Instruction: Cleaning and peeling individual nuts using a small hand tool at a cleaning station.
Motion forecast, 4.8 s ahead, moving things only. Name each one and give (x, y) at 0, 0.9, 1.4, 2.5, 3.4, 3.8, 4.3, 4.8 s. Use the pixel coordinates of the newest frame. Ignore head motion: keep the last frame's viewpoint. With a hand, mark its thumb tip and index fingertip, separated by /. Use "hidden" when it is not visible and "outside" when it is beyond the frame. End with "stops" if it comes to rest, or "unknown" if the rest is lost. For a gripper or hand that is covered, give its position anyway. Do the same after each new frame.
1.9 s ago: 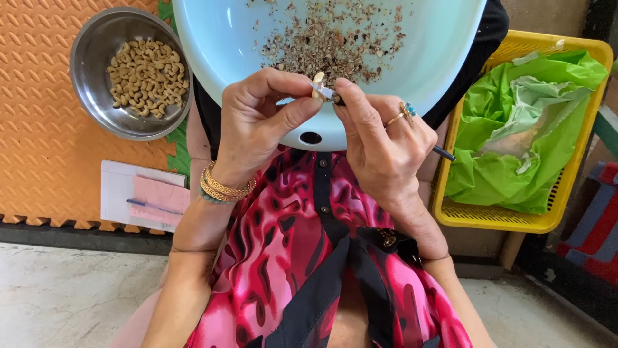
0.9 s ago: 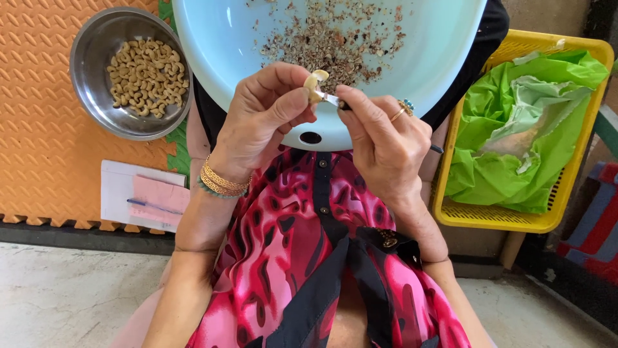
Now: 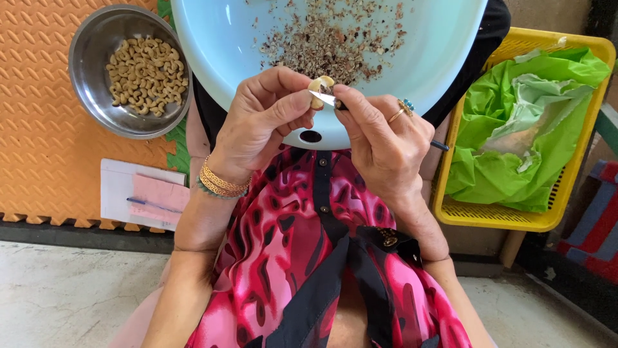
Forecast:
small black-handled knife: (338, 103) (353, 104) (355, 98) (349, 101) (349, 108) (348, 102) (354, 95) (350, 97)
pale cashew nut: (320, 89) (329, 88) (328, 99) (326, 89) (326, 85) (325, 83) (330, 78) (330, 75)
left hand: (306, 98)/(310, 90) (318, 102)/(321, 86) (318, 102)/(323, 93) (319, 105)/(314, 90) (324, 105)/(312, 84) (322, 98)/(312, 82) (315, 92)/(319, 74) (317, 88)/(318, 74)
right hand: (340, 107)/(342, 89) (333, 100)/(341, 86) (341, 94)/(344, 82) (351, 107)/(350, 88) (351, 111)/(348, 93) (348, 108)/(354, 86) (358, 99)/(354, 81) (350, 103)/(355, 81)

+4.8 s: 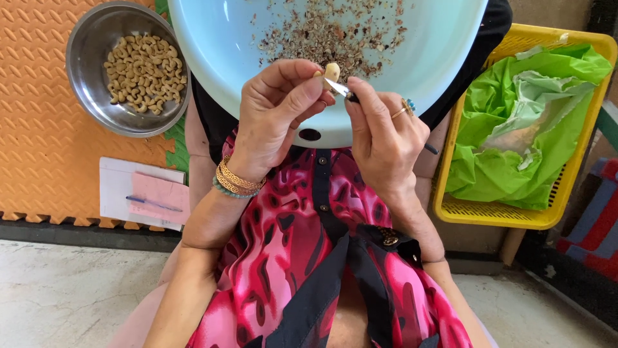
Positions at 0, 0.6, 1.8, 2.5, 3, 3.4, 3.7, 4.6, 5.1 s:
small black-handled knife: (351, 96) (353, 96) (379, 93) (380, 100) (365, 118) (365, 114) (356, 115) (370, 117) (355, 93)
pale cashew nut: (330, 73) (333, 76) (341, 88) (344, 97) (332, 97) (327, 92) (330, 92) (333, 91) (325, 75)
left hand: (317, 86)/(318, 72) (321, 87)/(319, 75) (331, 99)/(328, 85) (325, 95)/(321, 84) (322, 101)/(328, 90) (320, 97)/(327, 80) (324, 98)/(328, 84) (327, 100)/(331, 85) (315, 73)/(322, 63)
right hand: (350, 102)/(355, 79) (355, 102)/(358, 81) (352, 97)/(354, 67) (351, 101)/(361, 91) (335, 102)/(346, 95) (330, 101)/(340, 92) (329, 97)/(338, 92) (333, 97)/(345, 92) (359, 102)/(349, 87)

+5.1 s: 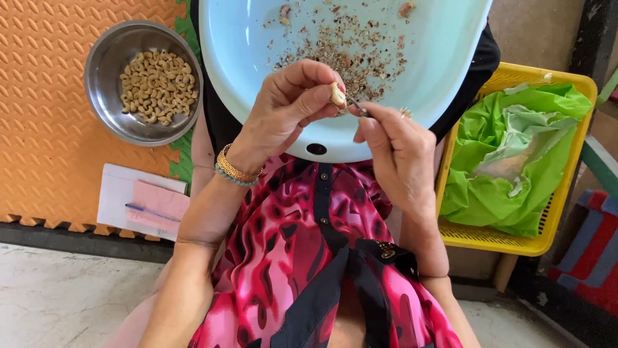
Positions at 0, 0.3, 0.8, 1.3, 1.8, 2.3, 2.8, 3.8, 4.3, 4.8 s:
small black-handled knife: (363, 112) (360, 116) (356, 117) (353, 117) (358, 116) (353, 116) (352, 112) (354, 115) (353, 114) (381, 120)
left hand: (328, 93)/(335, 84) (336, 104)/(338, 84) (334, 107)/(337, 90) (333, 109)/(336, 93) (338, 99)/(336, 85) (335, 100)/(332, 86) stops
right hand: (366, 119)/(357, 106) (362, 123)/(354, 108) (361, 124)/(349, 112) (357, 123)/(343, 115) (358, 121)/(356, 102) (352, 122)/(352, 104) (352, 119)/(351, 101) (356, 122)/(354, 105) (354, 118)/(355, 102) (352, 117)/(366, 97)

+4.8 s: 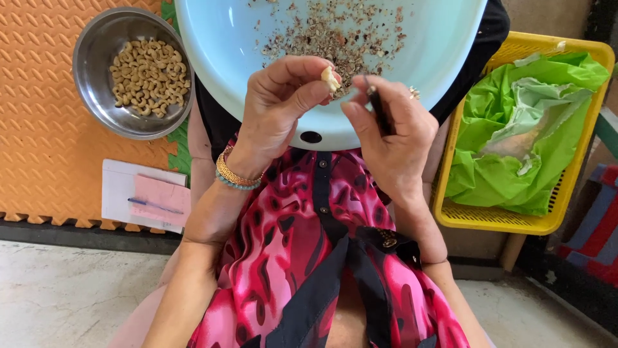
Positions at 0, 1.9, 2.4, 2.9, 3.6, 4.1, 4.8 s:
small black-handled knife: (377, 104) (404, 88) (401, 77) (371, 78) (370, 84) (369, 84) (378, 75)
pale cashew nut: hidden hidden outside (347, 43) (353, 56) (349, 53) (341, 61)
right hand: (346, 102)/(360, 80) (388, 84)/(392, 66) (389, 78)/(387, 62) (371, 88)/(367, 68) (371, 95)/(369, 74) (369, 95)/(371, 71) (380, 85)/(377, 65)

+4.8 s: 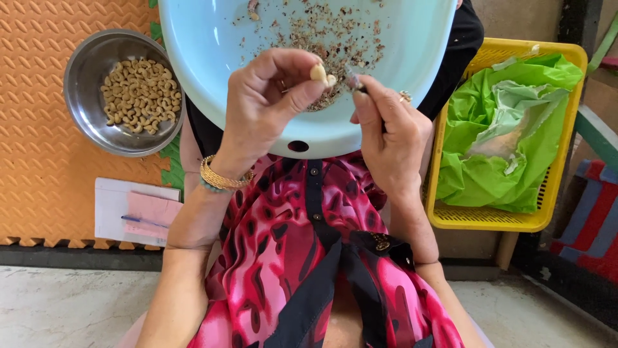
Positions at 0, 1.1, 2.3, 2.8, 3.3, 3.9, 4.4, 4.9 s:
small black-handled knife: (358, 86) (339, 104) (341, 107) (338, 112) stops
pale cashew nut: (322, 74) (321, 77) (318, 85) (321, 93) (323, 101) stops
left hand: (322, 88)/(318, 67) (315, 94)/(325, 63) (305, 97)/(319, 68) (319, 113)/(324, 80) (322, 119)/(328, 91) stops
right hand: (361, 96)/(357, 77) (344, 110)/(339, 92) (350, 112)/(337, 98) (348, 114)/(336, 102) (345, 116)/(334, 104) (348, 118)/(333, 111) (340, 120)/(338, 104) (349, 115)/(337, 105)

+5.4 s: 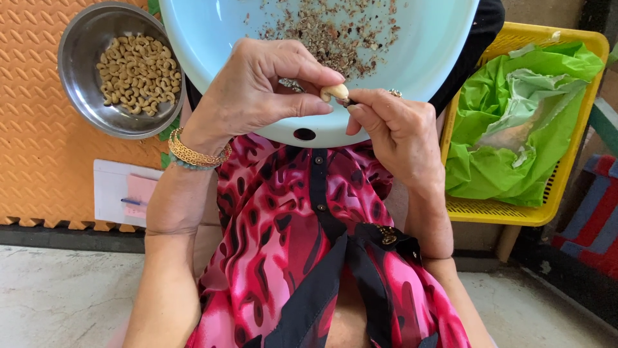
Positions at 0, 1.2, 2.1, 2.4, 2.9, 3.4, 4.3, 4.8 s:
small black-handled knife: (349, 102) (346, 97) (350, 101) (350, 104) (358, 98) (351, 96) (366, 83) (378, 65)
pale cashew nut: (335, 92) (333, 85) (336, 86) (338, 90) (334, 84) (339, 79) (332, 72) (348, 77)
left hand: (332, 109)/(342, 82) (330, 99)/(339, 73) (336, 101)/(340, 71) (337, 103)/(341, 76) (335, 94)/(340, 69) (340, 92)/(338, 65) (327, 79)/(333, 61) (330, 81)/(346, 63)
right hand: (356, 105)/(345, 98) (350, 101)/(352, 82) (361, 104)/(347, 90) (359, 104)/(345, 95) (364, 99)/(353, 91) (358, 101)/(350, 84) (372, 91)/(360, 73) (362, 76)/(354, 66)

